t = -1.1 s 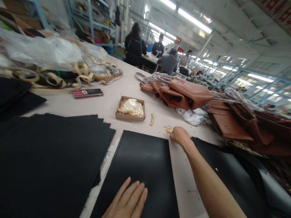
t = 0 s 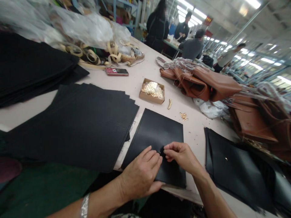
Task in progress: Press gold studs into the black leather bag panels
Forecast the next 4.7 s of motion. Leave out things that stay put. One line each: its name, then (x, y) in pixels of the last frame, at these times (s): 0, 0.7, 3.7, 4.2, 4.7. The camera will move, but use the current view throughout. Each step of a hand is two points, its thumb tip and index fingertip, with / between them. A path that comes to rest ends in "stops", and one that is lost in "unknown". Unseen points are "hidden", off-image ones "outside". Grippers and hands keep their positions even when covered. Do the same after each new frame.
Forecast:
strip of gold studs: (170, 104) (170, 104) (172, 100) (168, 117) (158, 163)
right hand: (164, 151)/(164, 151) (161, 154)/(161, 155) (169, 104)/(172, 104) (174, 121)/(173, 122) (161, 169)/(156, 167)

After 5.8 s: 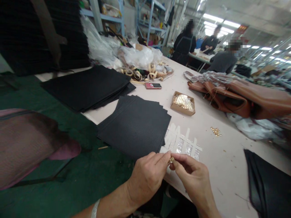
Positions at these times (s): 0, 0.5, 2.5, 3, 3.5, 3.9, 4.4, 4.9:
black leather panel: (135, 127) (135, 127) hidden (190, 152) stops
strip of gold studs: (171, 160) (135, 156) hidden (191, 176) (189, 176) (192, 175) (193, 176) (194, 177)
left hand: (168, 165)/(172, 156) (140, 158)/(144, 152) unknown
right hand: (172, 161)/(170, 157) (151, 149)/(150, 146) unknown

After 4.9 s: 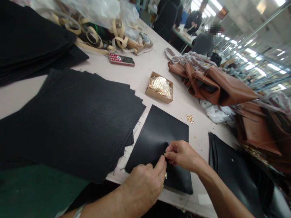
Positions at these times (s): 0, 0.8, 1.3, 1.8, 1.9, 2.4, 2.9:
black leather panel: (163, 144) (155, 147) (218, 147) (231, 171) (231, 171) (231, 171) hidden
strip of gold studs: (165, 176) hidden hidden hidden (164, 189) (144, 207) (31, 213)
right hand: (166, 154)/(167, 155) (176, 134)/(179, 123) (277, 173)/(265, 168) (237, 197)/(235, 206) (226, 198)/(224, 204) (157, 210)/(145, 213) (102, 140)/(101, 140)

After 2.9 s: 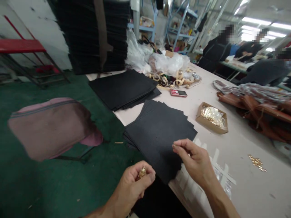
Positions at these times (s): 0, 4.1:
black leather panel: (159, 136) (216, 182)
strip of gold studs: (142, 173) outside
left hand: (155, 172)/(152, 176) (207, 214)/(225, 208)
right hand: (176, 146)/(173, 146) (252, 194)/(248, 183)

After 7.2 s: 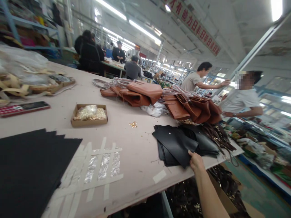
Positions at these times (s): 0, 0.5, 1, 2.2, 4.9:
right hand: (187, 148)/(192, 151) (182, 161)/(185, 164) outside outside (139, 129)/(137, 128)

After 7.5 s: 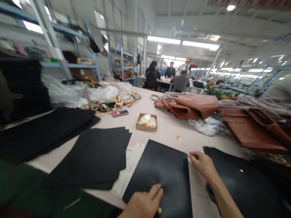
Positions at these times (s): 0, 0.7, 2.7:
right hand: (189, 157)/(188, 157) (162, 185)/(160, 190) (199, 166)/(198, 167)

